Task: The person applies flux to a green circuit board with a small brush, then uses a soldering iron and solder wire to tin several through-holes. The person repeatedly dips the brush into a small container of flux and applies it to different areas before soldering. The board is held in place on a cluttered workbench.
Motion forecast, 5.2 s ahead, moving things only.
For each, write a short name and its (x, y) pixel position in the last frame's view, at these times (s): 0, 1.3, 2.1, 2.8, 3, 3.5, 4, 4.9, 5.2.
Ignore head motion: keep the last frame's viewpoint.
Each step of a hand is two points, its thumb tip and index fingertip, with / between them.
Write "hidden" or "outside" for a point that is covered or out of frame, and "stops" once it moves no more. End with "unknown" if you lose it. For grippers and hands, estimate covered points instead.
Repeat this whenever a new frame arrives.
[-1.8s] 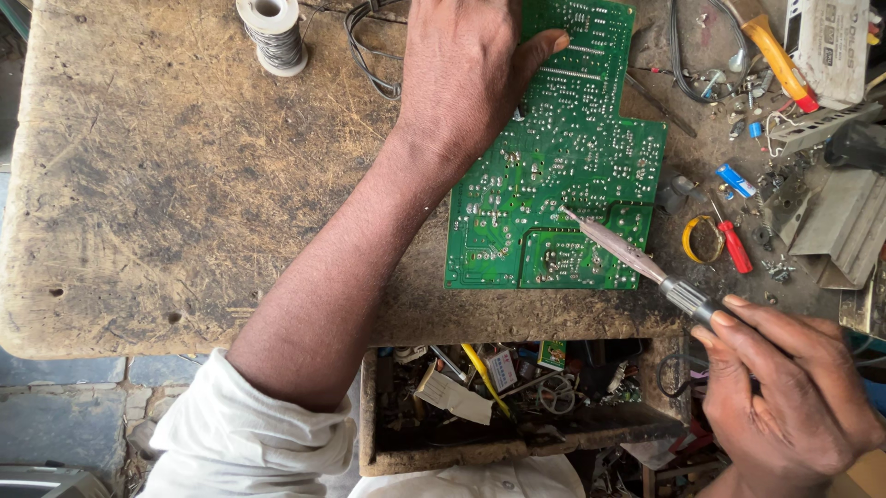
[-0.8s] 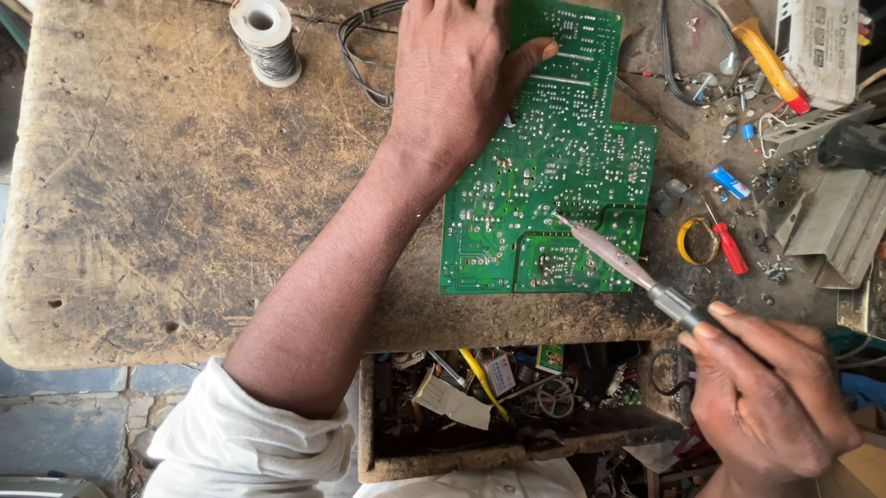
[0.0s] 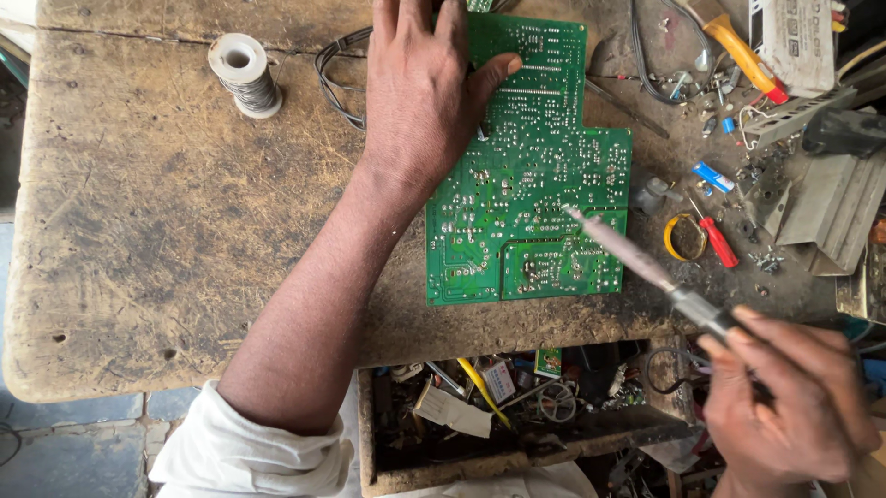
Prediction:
soldering iron with black handle: (689, 303) (830, 305) (827, 291) stops
small red screwdriver: (710, 230) (710, 230) (712, 231) (833, 283) (756, 254) (752, 263) (718, 294) (761, 280) (755, 256)
small round yellow flux container: (684, 237) (684, 237) (684, 237) (684, 237) (684, 237) (689, 242) (643, 238) (599, 194) (595, 196)
left hand: (512, 63)/outside (470, 91)/outside (481, 80)/(445, 23) (491, 80)/(445, 17) (496, 79)/(450, 14) (491, 81)/(444, 15) (560, 120)/(533, 8) (573, 222)/(615, 153) (570, 226)/(607, 160)
right hand: (718, 333)/(745, 324) (807, 328)/(831, 326) (705, 258)/(721, 255) (779, 268)/(800, 256) (672, 249)/(741, 222) (656, 255)/(728, 222) (609, 258)/(696, 229) (689, 242)/(698, 213) (707, 252)/(723, 238)

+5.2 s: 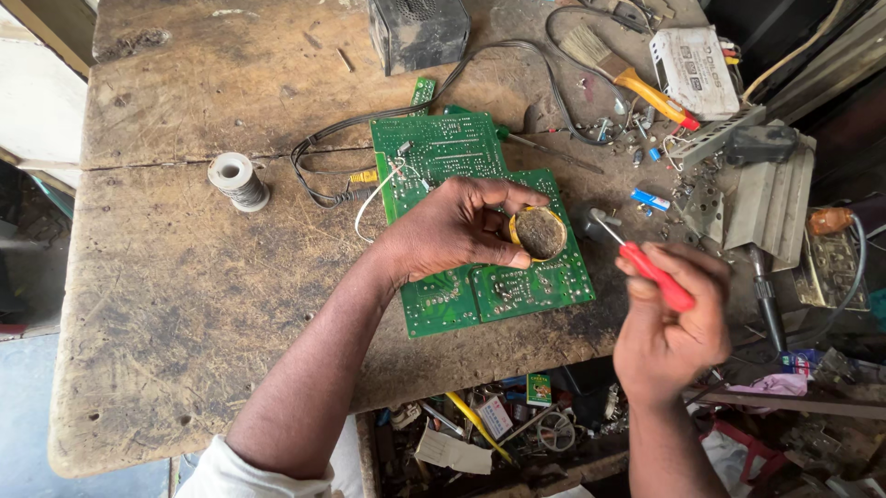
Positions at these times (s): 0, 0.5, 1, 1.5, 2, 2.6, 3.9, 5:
small red screwdriver: (641, 263) (594, 251) (589, 252) (583, 248) (579, 246) (627, 249) (542, 272) (544, 282)
small round yellow flux container: (537, 234) (538, 239) (540, 242) (540, 244) (538, 246) (513, 189) (483, 144) (484, 147)
left hand: (525, 263)/(548, 202) (527, 265)/(548, 214) (525, 268)/(548, 215) (526, 270)/(551, 220) (524, 270)/(548, 218) (505, 217)/(520, 167) (502, 176)/(472, 113) (501, 179)/(472, 115)
right hand: (643, 267)/(653, 252) (596, 265)/(614, 244) (591, 267)/(609, 245) (590, 263)/(605, 239) (587, 261)/(600, 236) (636, 266)/(645, 245) (549, 283)/(549, 268) (554, 288)/(553, 270)

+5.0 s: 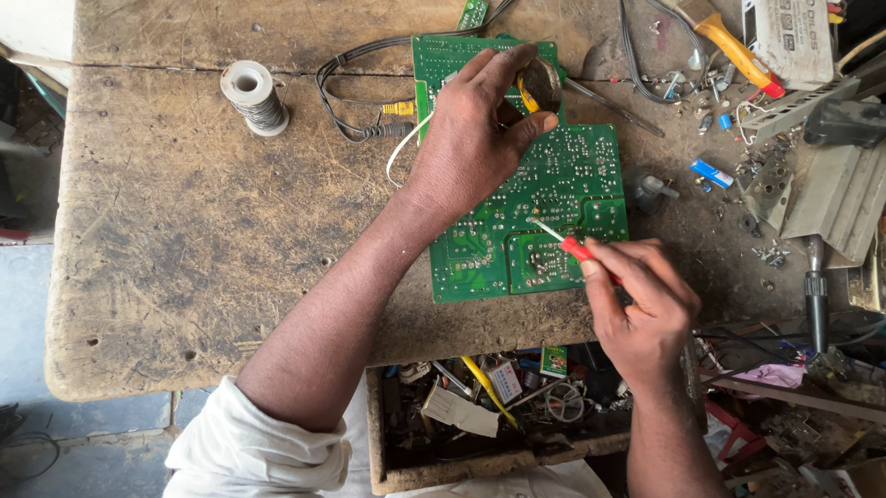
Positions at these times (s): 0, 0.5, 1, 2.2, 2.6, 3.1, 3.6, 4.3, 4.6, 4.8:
right hand: (591, 255)/(594, 236) (590, 254)/(594, 234) (587, 268)/(589, 248) (585, 264)/(589, 244) (590, 267)/(594, 250) (582, 263)/(580, 247) (586, 262)/(580, 253) (585, 264)/(578, 257) (588, 260)/(583, 250) (583, 260)/(585, 247)

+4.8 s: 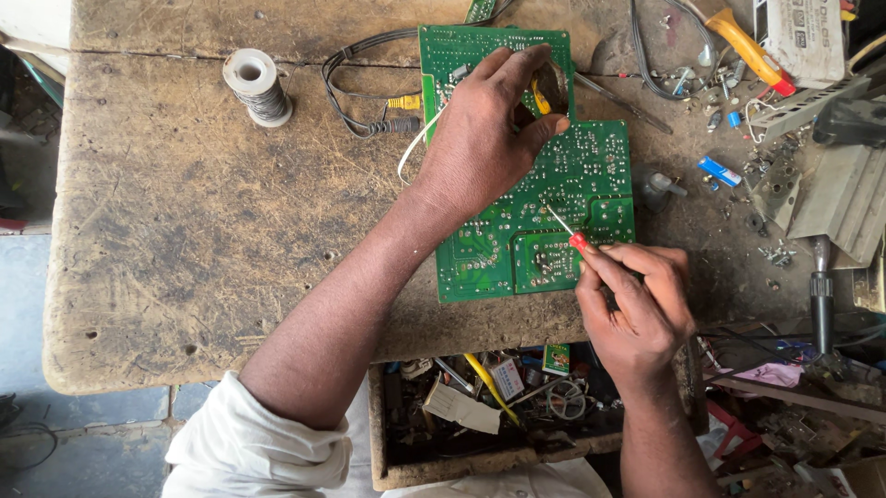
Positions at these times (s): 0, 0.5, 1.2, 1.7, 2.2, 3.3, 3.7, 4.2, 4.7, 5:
small red screwdriver: (580, 243) (580, 245) (585, 243) (746, 244) stops
small round yellow flux container: (550, 89) (548, 88) (548, 89) (542, 95) (545, 94) (590, 161) (602, 224) (683, 216) (696, 194) (696, 194)
left hand: (562, 127)/(544, 43) (561, 127)/(546, 43) (561, 128)/(544, 46) (559, 130)/(549, 54) (561, 132)/(551, 48) (589, 209)/(611, 137) (575, 260)/(622, 198) (591, 224)/(599, 189) (521, 81)/(510, 47) (498, 36)/(478, 29)
right hand: (587, 257)/(590, 244) (590, 260)/(593, 243) (597, 259)/(602, 240) (728, 258)/(739, 249) (763, 257)/(785, 244) (655, 279)/(691, 259) (578, 244)/(674, 188) (664, 231)/(720, 200) (720, 201)/(780, 178) (795, 300)/(852, 297)

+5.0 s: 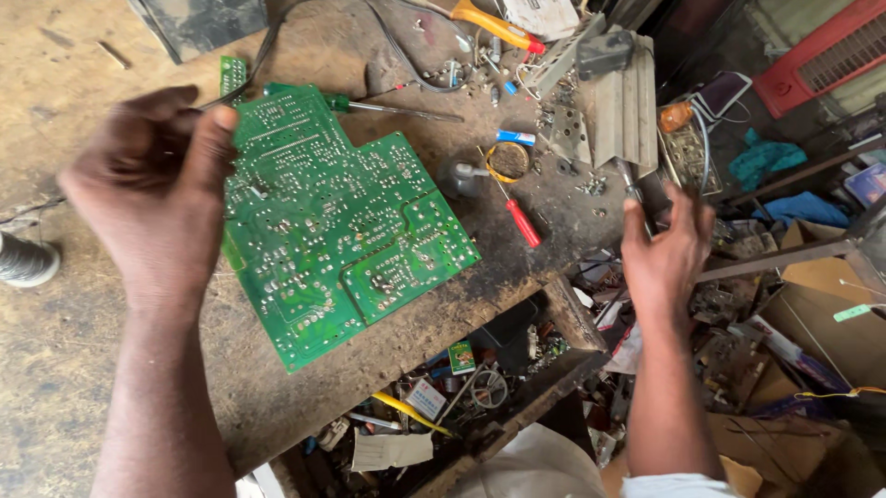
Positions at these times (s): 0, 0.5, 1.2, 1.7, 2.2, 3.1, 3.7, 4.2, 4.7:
soldering iron with black handle: (634, 194) (649, 206) (642, 229) (629, 225) (633, 222) (624, 229) (643, 222) (628, 223) (624, 224)
left hand: (225, 108)/(206, 107) (141, 148)/(107, 121) (150, 140)/(111, 117) (160, 139)/(123, 114) (163, 137)/(129, 118) (174, 136)/(137, 121) (205, 142)/(147, 113) (205, 141)/(135, 106) (210, 136)/(141, 105)
right hand: (631, 211)/(668, 191) (645, 225)/(663, 212) (660, 250)/(676, 226) (649, 242)/(664, 227) (654, 237)/(671, 221) (649, 242)/(663, 223) (674, 236)/(686, 215) (654, 237)/(666, 216) (648, 238)/(661, 221)

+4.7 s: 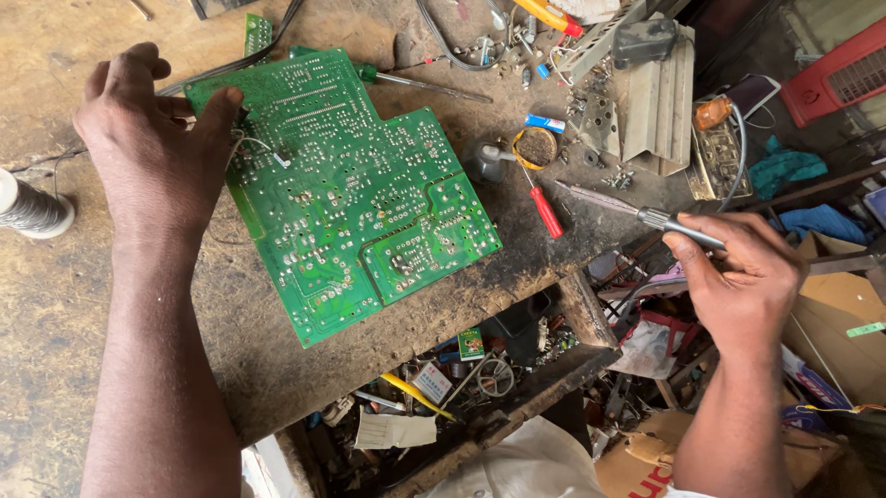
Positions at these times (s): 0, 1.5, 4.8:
soldering iron with black handle: (655, 219) (658, 214) (527, 219)
left hand: (231, 98)/(162, 59) (234, 60)/(174, 27) (247, 60)/(249, 65)
right hand: (672, 236)/(688, 220) (698, 230)/(684, 218) (565, 231)/(559, 212)

